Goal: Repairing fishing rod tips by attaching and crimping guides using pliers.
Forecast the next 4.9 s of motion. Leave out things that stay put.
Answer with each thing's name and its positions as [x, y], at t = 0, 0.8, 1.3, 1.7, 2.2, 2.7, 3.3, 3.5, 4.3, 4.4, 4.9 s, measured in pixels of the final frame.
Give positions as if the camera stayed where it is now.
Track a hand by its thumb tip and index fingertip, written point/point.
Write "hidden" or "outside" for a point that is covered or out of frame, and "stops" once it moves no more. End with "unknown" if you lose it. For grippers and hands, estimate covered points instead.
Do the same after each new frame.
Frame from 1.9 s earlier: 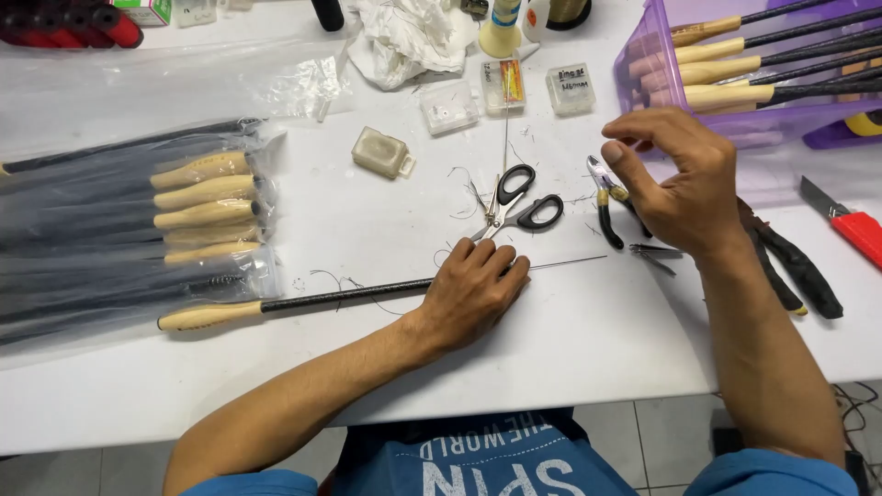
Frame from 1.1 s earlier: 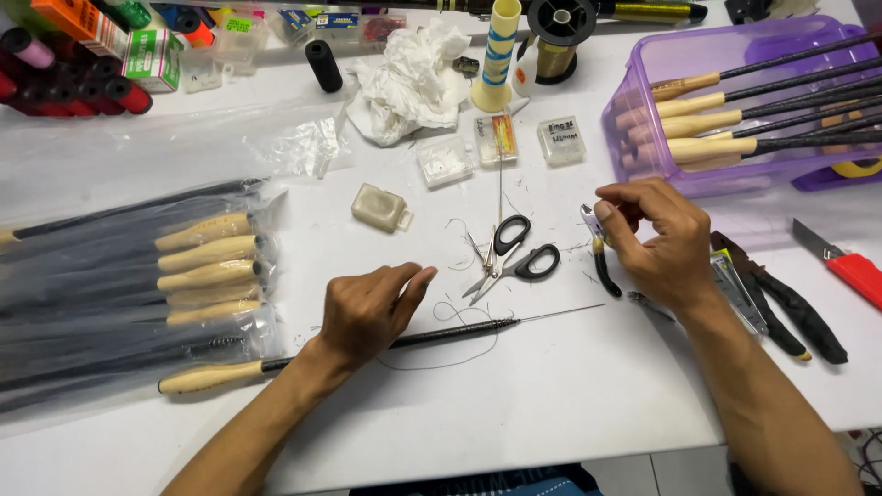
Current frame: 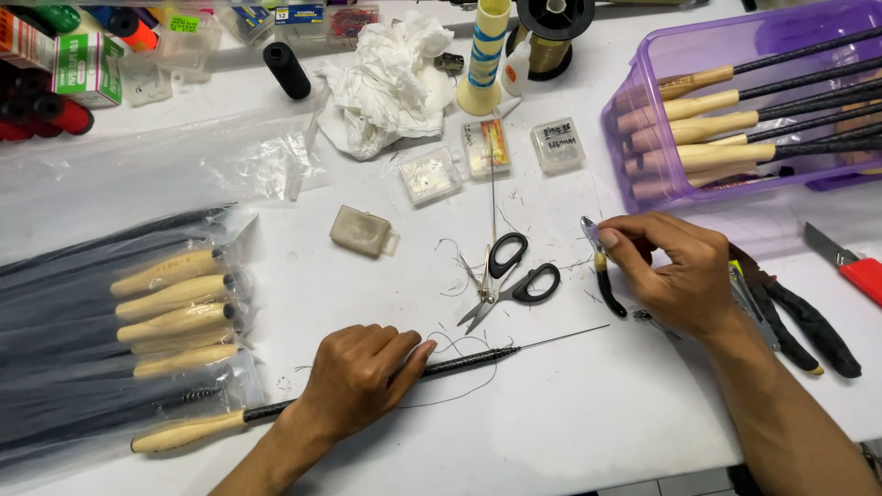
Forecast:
small clear plastic box with yellow label: [485, 146] [485, 146] [485, 146] [485, 146] [485, 146] [485, 146] [485, 146] [473, 151] [433, 284] [426, 289] [422, 283]
thin metal wire rod: [493, 201] [493, 201] [493, 201] [493, 201] [521, 129] [561, 176] hidden hidden [545, 215] stops
left hand: [428, 343]/[401, 360] [425, 343]/[398, 364] [390, 229]/[368, 195] [383, 238]/[332, 207] [366, 246]/[337, 209] [370, 262]/[341, 204] [367, 256]/[342, 200] [376, 256]/[361, 212] [406, 329]/[395, 245] [404, 326]/[403, 253] [408, 324]/[404, 259]
right hand: [604, 234]/[602, 233] [592, 236]/[592, 220] [588, 234]/[591, 218] [497, 204]/[528, 216] [506, 166]/[521, 170] [555, 199]/[578, 206] [528, 178]/[549, 159] [500, 188]/[461, 140] [431, 326]/[405, 272] [424, 327]/[404, 277] [420, 327]/[400, 300]

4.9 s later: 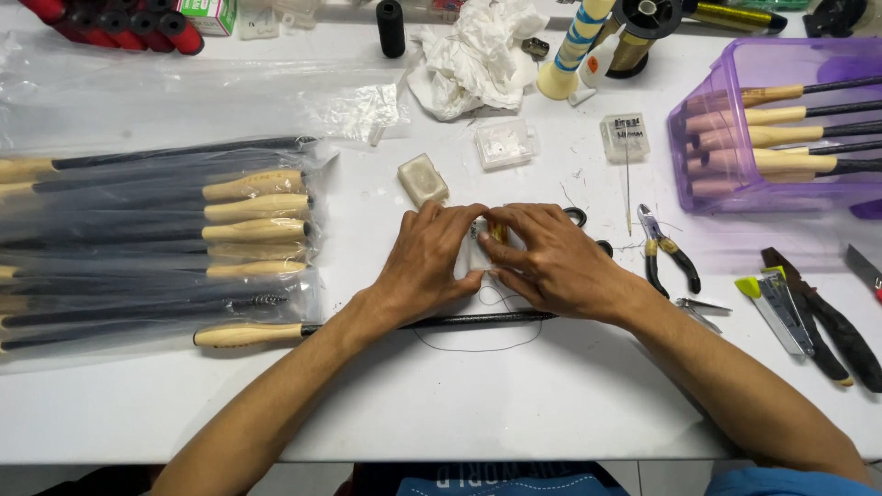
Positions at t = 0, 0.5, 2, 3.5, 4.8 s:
thin metal wire rod: [627, 182] [627, 182] [627, 182] [581, 163] [525, 258]
left hand: [474, 273]/[487, 208] [477, 276]/[483, 197] [476, 267]/[478, 202] [471, 227]/[466, 206] [474, 253]/[446, 277]
right hand: [492, 273]/[474, 247] [497, 247]/[483, 223] [516, 205]/[505, 183] [587, 186]/[586, 181] [576, 267]/[576, 270]

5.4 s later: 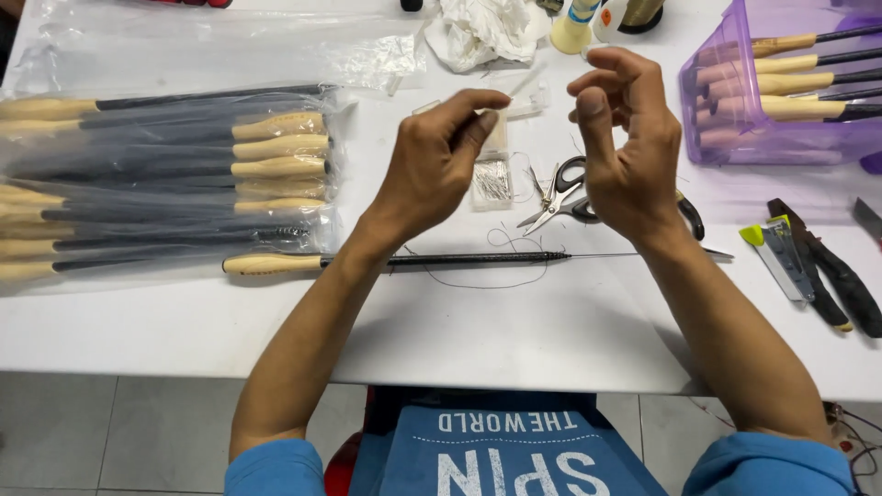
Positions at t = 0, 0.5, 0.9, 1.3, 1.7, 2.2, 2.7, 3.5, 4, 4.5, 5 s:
thin metal wire rod: [507, 99] [484, 131] [484, 130] [475, 125] [475, 125] [478, 126] [506, 155] [521, 177] [536, 194] [549, 194] [544, 189]
tiny metal tip guide: hidden hidden hidden hidden [493, 157] [508, 145] [566, 155] [563, 170] [550, 186] stops
left hand: [492, 119]/[508, 105] [474, 159]/[487, 155] [474, 155]/[484, 153] [466, 146]/[476, 147] [465, 146]/[475, 145] [471, 142]/[480, 146] [499, 169]/[511, 152] [515, 186]/[526, 169] [532, 199]/[542, 187] [534, 202]/[561, 181] [529, 201]/[555, 179]
right hand: [587, 92]/[593, 60] [496, 180]/[502, 182] [491, 175]/[500, 183] [497, 172]/[505, 180] [497, 165]/[500, 171] [511, 140]/[511, 149] [575, 151]/[565, 156] [562, 179]/[564, 160] [557, 188]/[572, 175] [559, 189]/[578, 185] [555, 190]/[576, 182]

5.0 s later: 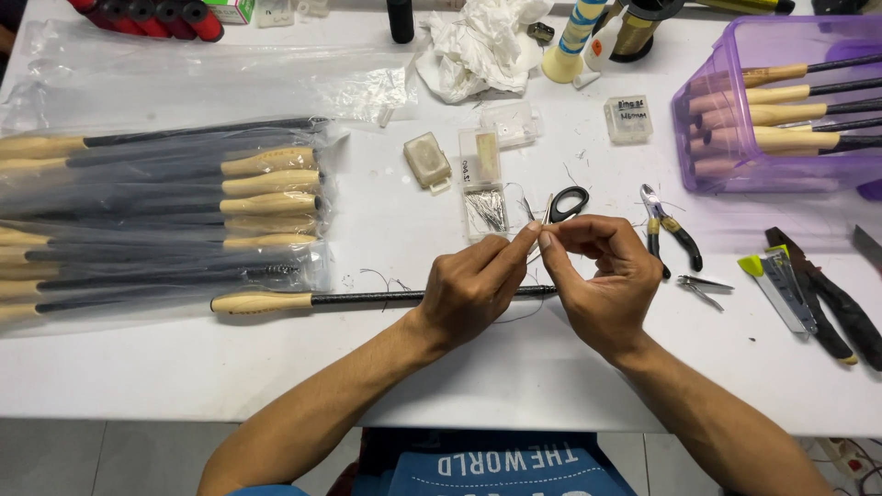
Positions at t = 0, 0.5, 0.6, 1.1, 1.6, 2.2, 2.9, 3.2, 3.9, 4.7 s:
thin metal wire rod: [532, 236] [528, 232] [521, 227] [516, 224] [512, 222] [510, 215] [511, 220] [520, 228] [531, 247] [529, 239]
left hand: [517, 246]/[543, 226] [516, 242]/[535, 224] [513, 235]/[528, 218] [514, 236]/[522, 212] [512, 232]/[517, 211] [501, 222]/[513, 205] [502, 231]/[513, 209] [515, 241]/[525, 218] [525, 258]/[548, 245] [519, 250]/[539, 239]
right hand: [543, 235]/[564, 227] [551, 231]/[561, 223] [562, 225]/[565, 218] [547, 234]/[569, 213] [558, 240]/[563, 220] [542, 246]/[557, 218] [548, 229]/[555, 216] [554, 231]/[550, 214] [539, 249]/[532, 232] [541, 239]/[534, 233]

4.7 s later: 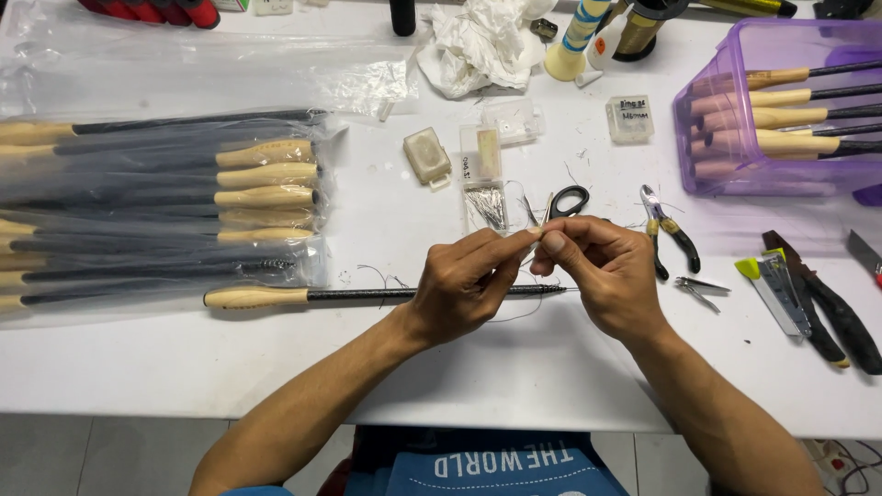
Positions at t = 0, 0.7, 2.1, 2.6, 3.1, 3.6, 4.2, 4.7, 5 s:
thin metal wire rod: [532, 238] [526, 234] [514, 226] [491, 206] [468, 190] [468, 184] [470, 191] stops
black-handled combination pliers: [817, 296] [817, 296] [817, 296] [817, 296] [810, 300] [840, 277] [591, 220] [580, 221] [580, 219]
left hand: [521, 249]/[542, 238] [514, 246]/[532, 235] [506, 241]/[518, 220] [484, 223]/[491, 198] [466, 205]/[469, 180] [466, 203]/[468, 177] [467, 207]/[475, 181] stops
right hand: [543, 238]/[536, 232] [558, 230]/[552, 217] [581, 220]/[590, 203] [813, 320]/[821, 285] [800, 325]/[835, 288] [816, 303]/[815, 260] [566, 226]/[581, 204] [564, 229]/[603, 241] [568, 231]/[606, 243]

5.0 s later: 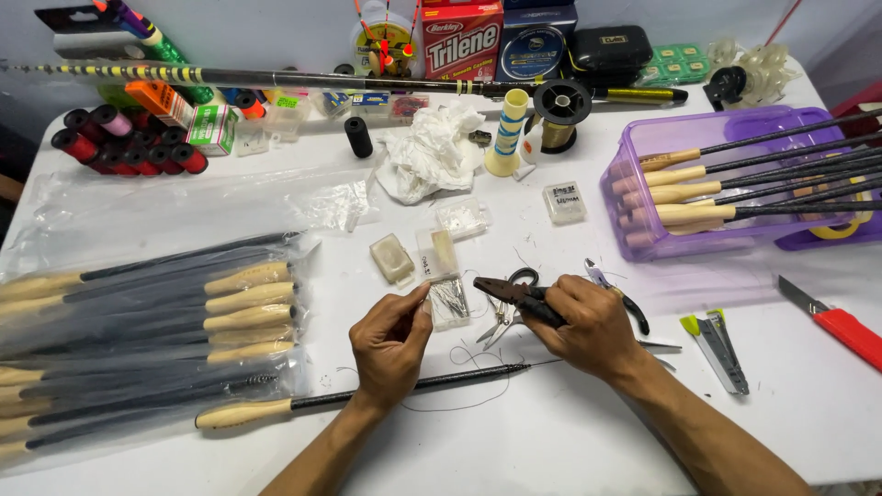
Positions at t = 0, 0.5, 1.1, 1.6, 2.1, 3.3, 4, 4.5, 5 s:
thin metal wire rod: [426, 291] [421, 287] [424, 292] [425, 294] [426, 293] [454, 334] [460, 339] [461, 338] [467, 348]
black-handled combination pliers: [525, 300] [526, 304] [529, 303] [528, 312] [528, 314] [528, 339] [518, 349] [516, 351] [527, 356]
left hand: [424, 307]/[428, 286] [419, 304]/[418, 282] [424, 306]/[424, 284] [423, 306]/[425, 286] [423, 305]/[427, 288] [451, 346]/[457, 331] [455, 348]/[462, 334] [455, 348]/[464, 336] [459, 355]/[469, 348]
right hand: [520, 310]/[555, 317] [526, 307]/[558, 318] [525, 308]/[558, 319] [518, 319]/[555, 330] [520, 318]/[556, 329] [523, 351]/[555, 365] [510, 365]/[542, 379] [507, 362]/[542, 381] [531, 343]/[565, 370]

